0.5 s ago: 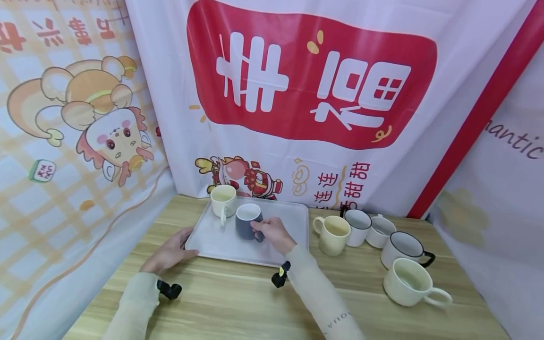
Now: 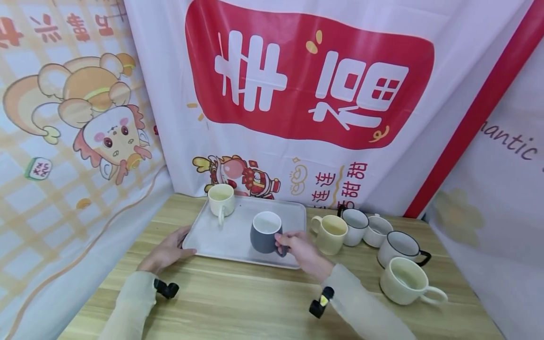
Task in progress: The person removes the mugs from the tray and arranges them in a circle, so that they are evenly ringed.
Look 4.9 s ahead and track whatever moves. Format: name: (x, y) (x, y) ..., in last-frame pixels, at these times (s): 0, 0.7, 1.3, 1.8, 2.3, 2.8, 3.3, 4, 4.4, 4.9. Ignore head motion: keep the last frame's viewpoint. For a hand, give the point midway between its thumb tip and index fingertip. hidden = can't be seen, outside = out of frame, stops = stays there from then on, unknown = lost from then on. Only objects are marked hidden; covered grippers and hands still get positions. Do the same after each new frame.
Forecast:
dark gray mug with white interior: (266, 231) (336, 265) (368, 280) (373, 286) stops
right hand: (271, 239) (341, 279) (372, 298) (377, 305) (376, 305) (383, 298) (345, 257) (250, 225) (224, 222) (214, 216)

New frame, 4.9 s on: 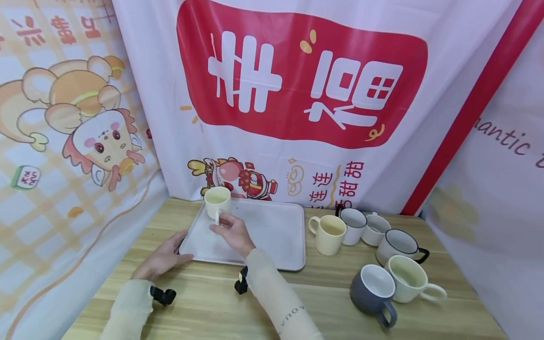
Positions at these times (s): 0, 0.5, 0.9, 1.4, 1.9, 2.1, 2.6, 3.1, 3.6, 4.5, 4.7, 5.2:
pale cream mug: (218, 203) (217, 215) (219, 227) (248, 238) (288, 248) (303, 253) (329, 263) (337, 264) (340, 261) stops
right hand: (210, 219) (213, 226) (218, 237) (247, 255) (283, 271) (298, 278) (318, 284) (321, 282) (317, 277) (320, 279) (326, 294) (360, 301)

